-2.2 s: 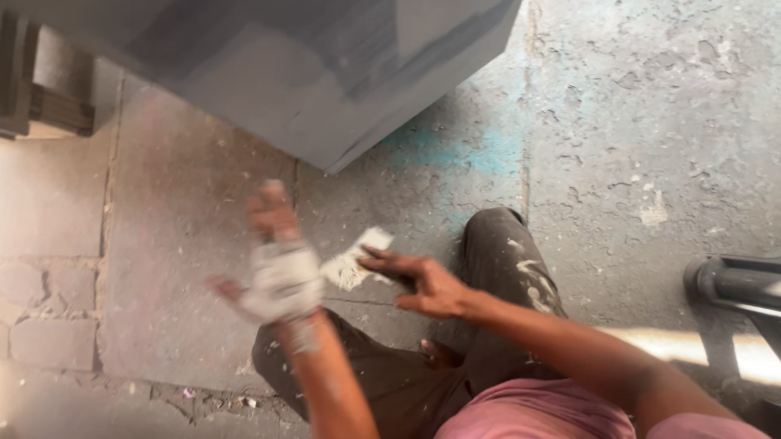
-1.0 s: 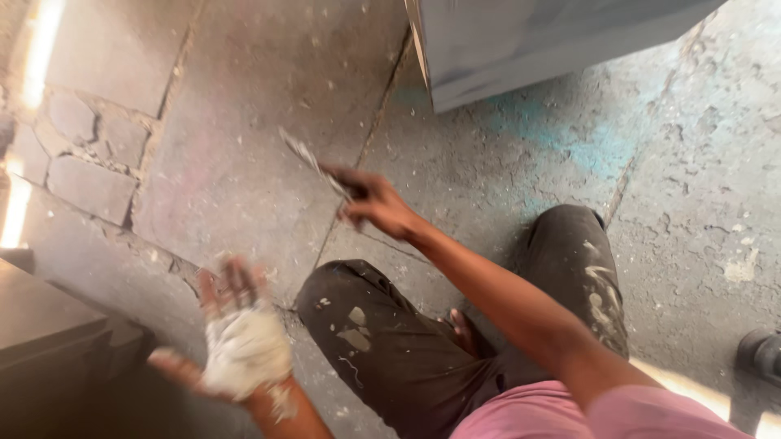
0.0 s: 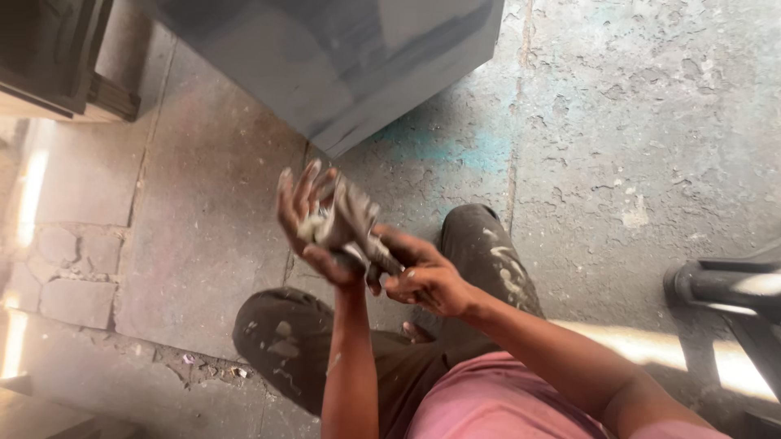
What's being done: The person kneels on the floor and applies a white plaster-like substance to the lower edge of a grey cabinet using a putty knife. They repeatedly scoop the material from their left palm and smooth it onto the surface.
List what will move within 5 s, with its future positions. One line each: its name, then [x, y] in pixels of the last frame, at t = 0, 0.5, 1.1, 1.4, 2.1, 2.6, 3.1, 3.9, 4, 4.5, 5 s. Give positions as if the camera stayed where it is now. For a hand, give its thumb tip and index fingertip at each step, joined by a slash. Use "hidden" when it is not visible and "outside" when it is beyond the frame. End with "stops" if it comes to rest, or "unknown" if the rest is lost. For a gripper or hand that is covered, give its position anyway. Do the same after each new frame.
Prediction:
wide metal putty knife: [362, 232] [572, 11] [542, 84] [456, 176] [355, 278] [285, 37] [351, 92] [361, 228] [360, 245] [316, 208] [367, 142]
left hand: [303, 249]/[285, 178] [249, 229]/[299, 170] [295, 219]/[335, 178] [333, 179]/[370, 129] [268, 196]/[297, 193] [220, 222]/[257, 202] [213, 211]/[255, 195] [305, 188]/[349, 183] [304, 191]/[352, 195] [247, 215]/[228, 171] [210, 237]/[247, 195]
right hand: [393, 287]/[365, 230] [573, 69]/[559, 46] [554, 103]/[533, 92] [498, 193]/[469, 186] [400, 286]/[366, 263] [327, 72]/[275, 28] [351, 119]/[340, 91] [397, 246]/[369, 230] [400, 260]/[369, 245] [341, 259]/[322, 211] [389, 181]/[364, 146]

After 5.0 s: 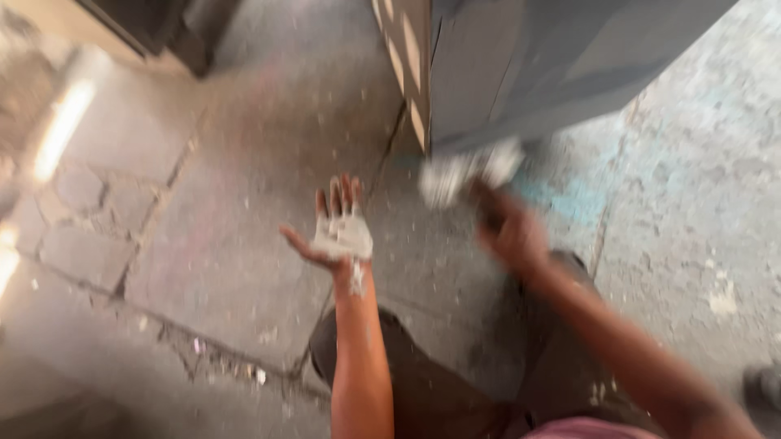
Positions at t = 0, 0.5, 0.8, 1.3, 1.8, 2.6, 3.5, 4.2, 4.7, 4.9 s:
wide metal putty knife: [476, 180] [477, 46] [462, 126] [436, 231] [441, 230] [421, 176] [472, 229] [610, 96] [667, 72] [688, 63]
left hand: [279, 227]/[319, 189] [290, 211]/[325, 184] [285, 208]/[324, 181] [364, 198]/[366, 198] [365, 206]/[352, 168] [251, 236]/[293, 187] [248, 237]/[306, 173] [393, 209]/[412, 196] [367, 242]/[389, 230] [359, 248]/[380, 240]
right hand: [485, 227]/[471, 184] [492, 93]/[483, 41] [465, 165]/[455, 127] [459, 259]/[438, 230] [473, 277]/[442, 237] [438, 206]/[419, 182] [486, 277]/[463, 241] [626, 137]/[598, 123] unknown

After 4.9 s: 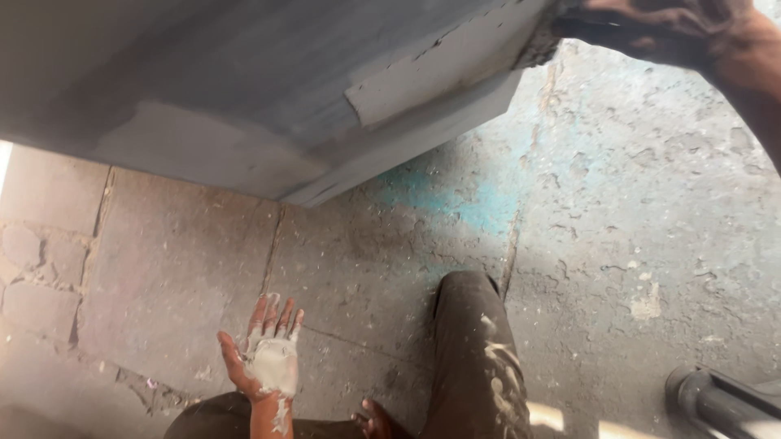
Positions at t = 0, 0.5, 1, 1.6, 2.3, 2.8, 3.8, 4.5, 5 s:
wide metal putty knife: [547, 30] [412, 267] [342, 338] [374, 203] [495, 7] [456, 201] [322, 327] [415, 76] outside
left hand: [217, 332]/[266, 297] [346, 287]/[355, 243] [212, 383]/[182, 299] [149, 349]/[190, 273] [161, 317]/[216, 253] [264, 286]/[291, 238] [141, 350]/[188, 259] [171, 309]/[220, 244] [174, 316]/[220, 269]
right hand: [599, 23]/outside [455, 308]/[428, 272] [387, 408]/[354, 346] [407, 226]/[366, 214] [544, 19]/[528, 6] [481, 244]/[468, 206] [363, 369]/[328, 324] [456, 139]/[405, 124] [568, 5]/[513, 11]

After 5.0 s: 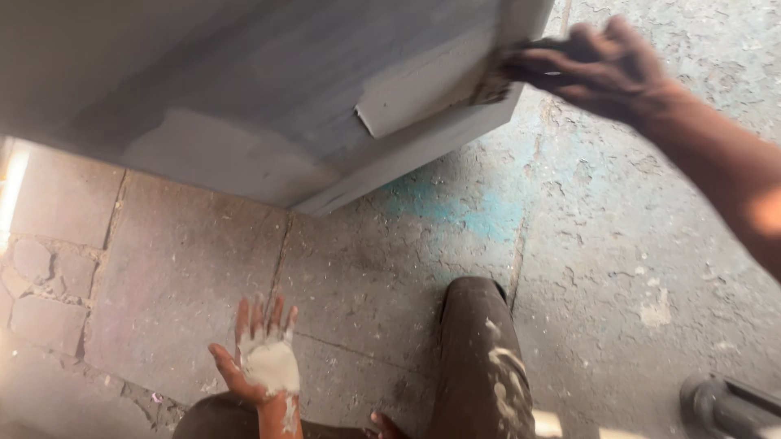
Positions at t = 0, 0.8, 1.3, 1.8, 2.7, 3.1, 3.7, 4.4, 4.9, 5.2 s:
wide metal putty knife: [503, 59] [358, 121] [487, 73] [515, 183] [353, 338] [436, 152] [462, 80] [482, 251] [447, 279] [499, 121]
left hand: [206, 345]/[244, 300] [215, 341]/[252, 288] [200, 352]/[241, 300] [294, 316]/[308, 266] [279, 376]/[274, 282] [213, 341]/[261, 278] [225, 348]/[276, 289] [326, 298]/[346, 249] [291, 247]/[307, 224] [198, 254]/[241, 227]
right hand: [559, 67]/[511, 72] [406, 158]/[392, 146] [526, 86]/[517, 73] [526, 230]/[521, 202] [386, 395]/[357, 339] [465, 200]/[431, 185] [492, 93]/[483, 81] [506, 294]/[485, 254] [477, 320]/[454, 298] [500, 155]/[511, 111]

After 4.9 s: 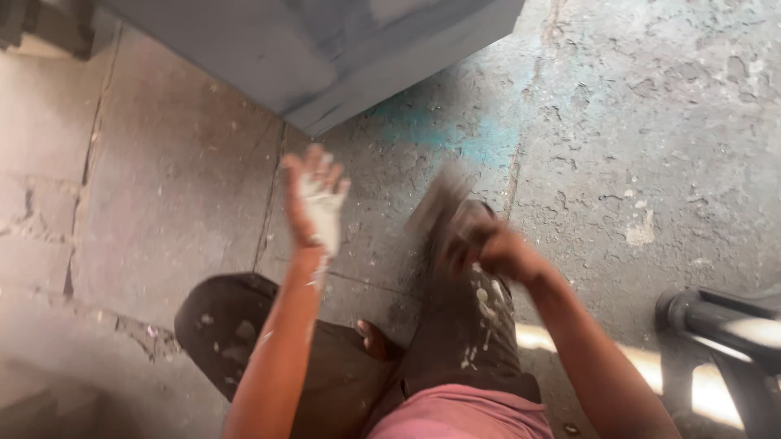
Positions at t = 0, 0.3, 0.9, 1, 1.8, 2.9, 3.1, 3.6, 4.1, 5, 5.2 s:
wide metal putty knife: [448, 212] [512, 51] [431, 79] [420, 85] [236, 193] [513, 51] [471, 79] [286, 169] [325, 183] [362, 202] [346, 217]
left hand: [288, 166]/[304, 152] [188, 168]/[233, 149] [142, 181]/[204, 153] [143, 184]/[205, 153] [139, 201]/[187, 183] [176, 179]/[227, 175] [174, 185]/[229, 176] [141, 229]/[173, 213] [308, 285]/[322, 277] [216, 247]/[227, 198] [253, 219]/[251, 177]
right hand: [475, 253]/[454, 231] [510, 89]/[525, 40] [410, 114]/[441, 72] [396, 120]/[428, 78] [259, 220]/[248, 186] [498, 68]/[534, 30] [453, 103]/[485, 63] [288, 198]/[302, 164] [335, 215]/[328, 174] [364, 244]/[363, 196] [358, 276]/[352, 225]

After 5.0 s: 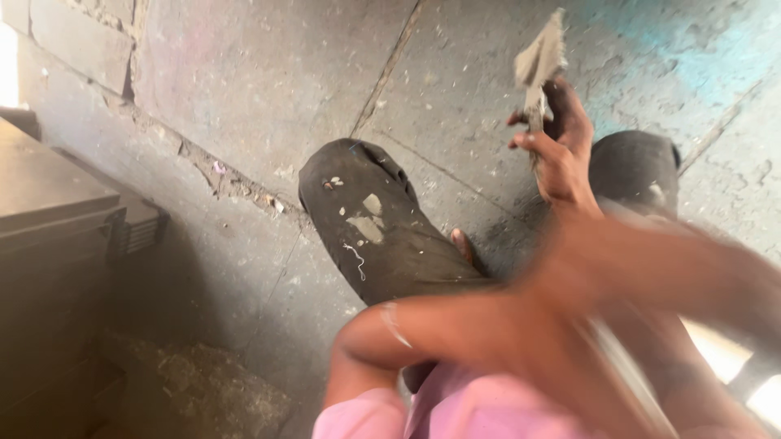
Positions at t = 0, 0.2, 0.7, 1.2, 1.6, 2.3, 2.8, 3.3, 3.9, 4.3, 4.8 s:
wide metal putty knife: [537, 79] [551, 105] [471, 137] outside [728, 57] [498, 160] [495, 99] [631, 73] outside outside [340, 50]
left hand: [472, 143]/[455, 53] [469, 94]/[444, 16] [299, 85]/outside [296, 73]/[354, 18] [455, 45]/[538, 12] [495, 51]/[513, 67] [472, 84]/outside [249, 53]/outside [201, 94]/outside [177, 154]/[236, 57] [197, 116]/[238, 73]
right hand: [524, 139]/[538, 71] [550, 191]/[550, 118] [484, 192]/[475, 123] outside [730, 106]/[703, 102] [525, 214]/[501, 171] [491, 177]/[489, 109] [623, 78]/[611, 66] outside [548, 11]/outside [371, 105]/[352, 42]

